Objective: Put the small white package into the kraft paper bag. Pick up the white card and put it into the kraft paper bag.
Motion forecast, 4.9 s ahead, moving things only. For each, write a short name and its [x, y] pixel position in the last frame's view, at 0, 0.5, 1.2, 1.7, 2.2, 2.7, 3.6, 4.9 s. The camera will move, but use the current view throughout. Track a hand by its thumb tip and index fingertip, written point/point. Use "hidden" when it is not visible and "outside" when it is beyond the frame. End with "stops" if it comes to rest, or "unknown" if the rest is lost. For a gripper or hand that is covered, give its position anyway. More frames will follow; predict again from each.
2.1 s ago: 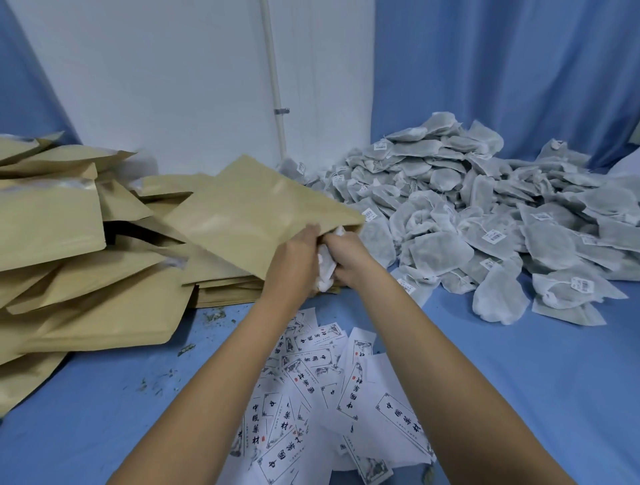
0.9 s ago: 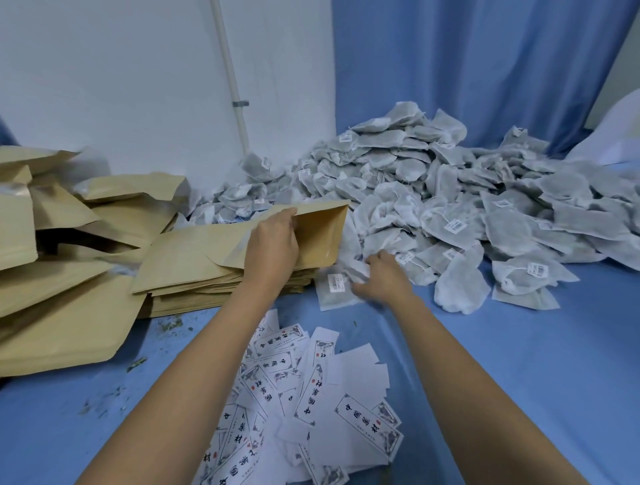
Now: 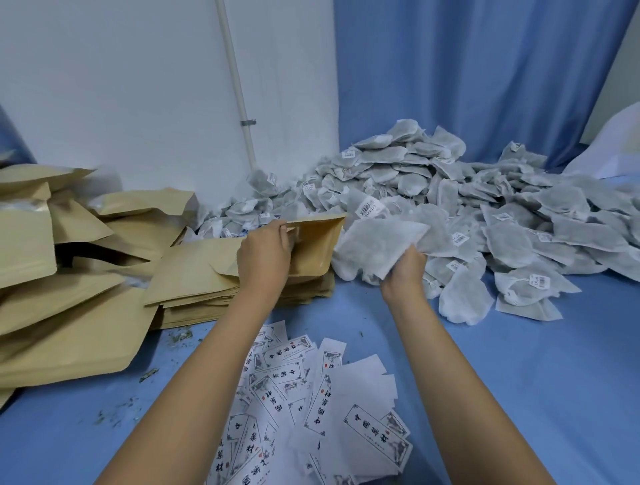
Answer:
kraft paper bag: [285, 249] [262, 261] [233, 257] [223, 273] [227, 276] [238, 274] [256, 280] [242, 280]
small white packages: [375, 245] [277, 245] hidden hidden hidden hidden hidden hidden
white printed card: hidden hidden hidden [273, 352] [301, 308] hidden hidden hidden
left hand: [278, 224]/[283, 226] [264, 229]/[272, 239] [208, 216]/[216, 219] [201, 225]/[210, 224] [210, 229]/[219, 229] [211, 242]/[223, 239] [239, 316]/[218, 314] [251, 329]/[240, 320]
right hand: [390, 238]/[391, 234] [287, 248]/[285, 251] [256, 270]/[252, 277] [268, 363]/[272, 348] [300, 278]/[292, 286] [233, 264]/[245, 267] [302, 282]/[296, 275] [299, 306]/[303, 310]

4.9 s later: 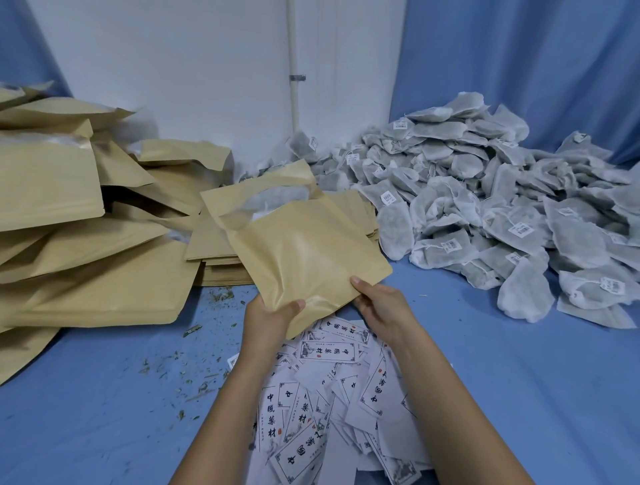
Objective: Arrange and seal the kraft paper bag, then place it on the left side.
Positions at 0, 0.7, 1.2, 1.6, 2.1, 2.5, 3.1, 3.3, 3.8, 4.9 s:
kraft paper bag: [295, 246] [296, 251] [298, 258] [299, 261] [296, 261] [296, 261] [294, 260] [294, 261] [292, 261] [295, 232]
left hand: [302, 298]/[291, 287] [308, 298]/[297, 288] [282, 283]/[288, 284] [282, 290]/[289, 293] [277, 290]/[285, 293] [278, 290]/[285, 290] [279, 289]/[288, 290] [278, 289]/[289, 288] [273, 287]/[283, 289] [269, 287]/[255, 261]
right hand: [350, 280]/[353, 285] [330, 288]/[333, 290] [327, 289]/[329, 296] [355, 278]/[353, 281] [339, 284]/[344, 289] [319, 297]/[321, 303] [302, 307]/[303, 306] [300, 312]/[302, 308] [318, 284]/[313, 289] [350, 272]/[344, 264]

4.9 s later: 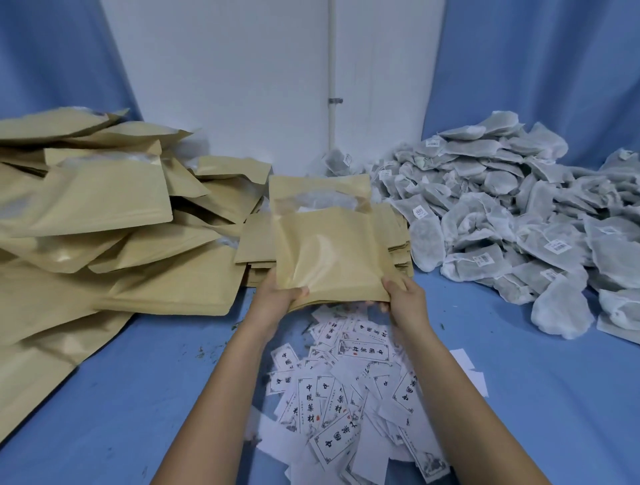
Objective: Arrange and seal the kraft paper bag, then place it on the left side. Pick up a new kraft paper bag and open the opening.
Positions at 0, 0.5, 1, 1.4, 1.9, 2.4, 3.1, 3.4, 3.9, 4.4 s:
kraft paper bag: [328, 242] [225, 185] [107, 121] stops
kraft paper bag: [258, 240] [258, 240] [258, 240] [258, 240] [354, 243] [418, 232] [445, 299] [453, 295] [443, 287] [455, 283]
left hand: [309, 289]/[297, 265] [163, 231]/[156, 214] [182, 196]/[184, 196] [287, 247]/[284, 233] [330, 285]/[340, 276] [330, 291]/[348, 271] [415, 285]/[412, 293] [418, 290]/[414, 288] [416, 290]/[408, 278] [418, 287]/[410, 276]
right hand: [383, 279]/[378, 271] [257, 215]/[253, 209] [171, 208]/[153, 204] [313, 266]/[324, 250] [374, 274]/[375, 267] [428, 243]/[419, 245] [416, 280]/[408, 277] [412, 279]/[406, 274] stops

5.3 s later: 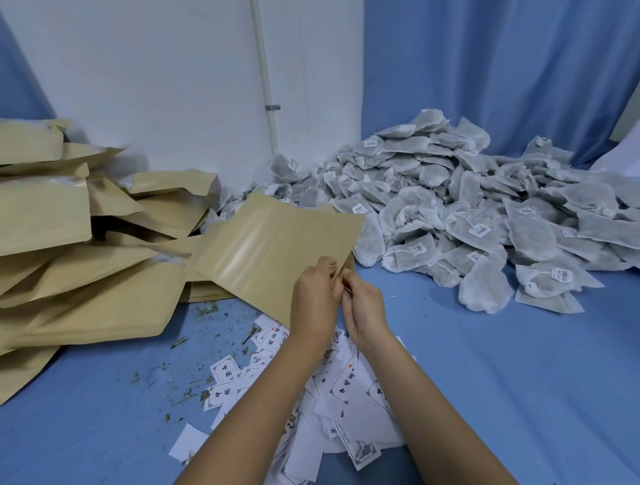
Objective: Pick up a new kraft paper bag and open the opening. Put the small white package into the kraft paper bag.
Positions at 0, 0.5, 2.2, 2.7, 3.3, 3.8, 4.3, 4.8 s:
kraft paper bag: [278, 255] [282, 252] hidden [308, 239] [321, 234] [307, 239] [330, 240] [315, 242]
small white packages: [485, 285] [485, 285] [485, 285] [485, 285] [402, 249] [395, 229] hidden hidden
left hand: [332, 275]/[334, 263] [325, 274]/[327, 277] unknown

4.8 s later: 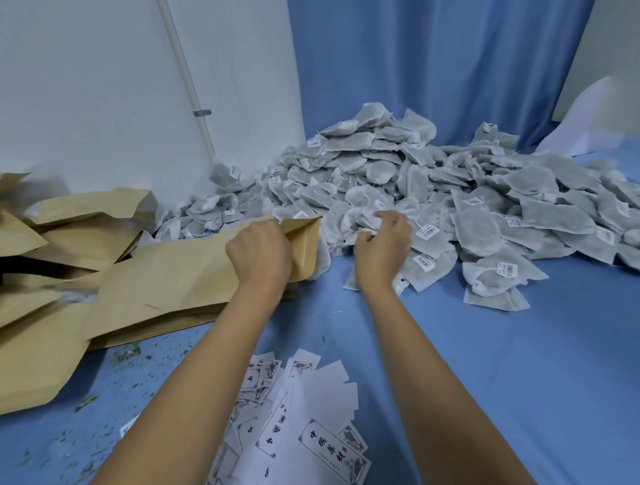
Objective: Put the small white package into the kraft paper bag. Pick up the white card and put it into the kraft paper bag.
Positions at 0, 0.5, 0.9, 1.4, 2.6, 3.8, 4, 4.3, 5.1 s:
kraft paper bag: [240, 264] [238, 267] [236, 269] [229, 269] [132, 293] [141, 299] [143, 293] [167, 288] [209, 285]
small white packages: [428, 266] [434, 250] [411, 262] [354, 279] hidden hidden hidden hidden hidden
left hand: [261, 235]/[267, 239] [270, 246]/[278, 249] [273, 247]/[281, 251] [272, 232]/[272, 237] [156, 231]/[159, 234] [177, 262]/[192, 267] [158, 255]/[171, 255] [157, 240]/[164, 242] [198, 328]/[191, 315]
right hand: [368, 234]/[373, 216] [426, 261]/[424, 242] [410, 280]/[418, 257] [363, 290]/[369, 271] [190, 267]/[185, 280] [180, 303]/[156, 322] [165, 308]/[167, 292] [203, 305]/[234, 288] [262, 292]/[257, 286]

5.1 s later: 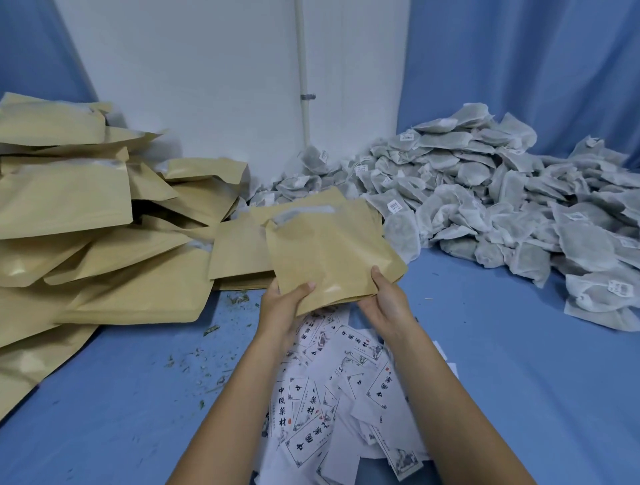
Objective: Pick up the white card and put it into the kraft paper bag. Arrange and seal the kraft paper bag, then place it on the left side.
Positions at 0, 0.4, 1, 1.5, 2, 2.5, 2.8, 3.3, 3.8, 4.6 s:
kraft paper bag: [325, 250] [319, 254] [317, 252] [320, 255] [320, 256] [319, 256] [320, 258] [317, 260] [314, 261] [309, 257]
left hand: [316, 285]/[305, 274] [303, 294]/[285, 272] [303, 300]/[291, 278] [317, 302]/[307, 298] [318, 302]/[307, 296] [320, 303]/[311, 297] [301, 283]/[313, 296] [300, 281]/[320, 293] [299, 286]/[296, 313] [274, 292]/[274, 277]
right hand: [370, 265]/[364, 259] [381, 280]/[382, 287] [376, 283]/[383, 298] [364, 286]/[368, 286] [349, 296]/[358, 300] [331, 305]/[335, 308] [327, 304]/[326, 305] [309, 315]/[309, 320] [344, 288]/[348, 289] [374, 276]/[365, 276]

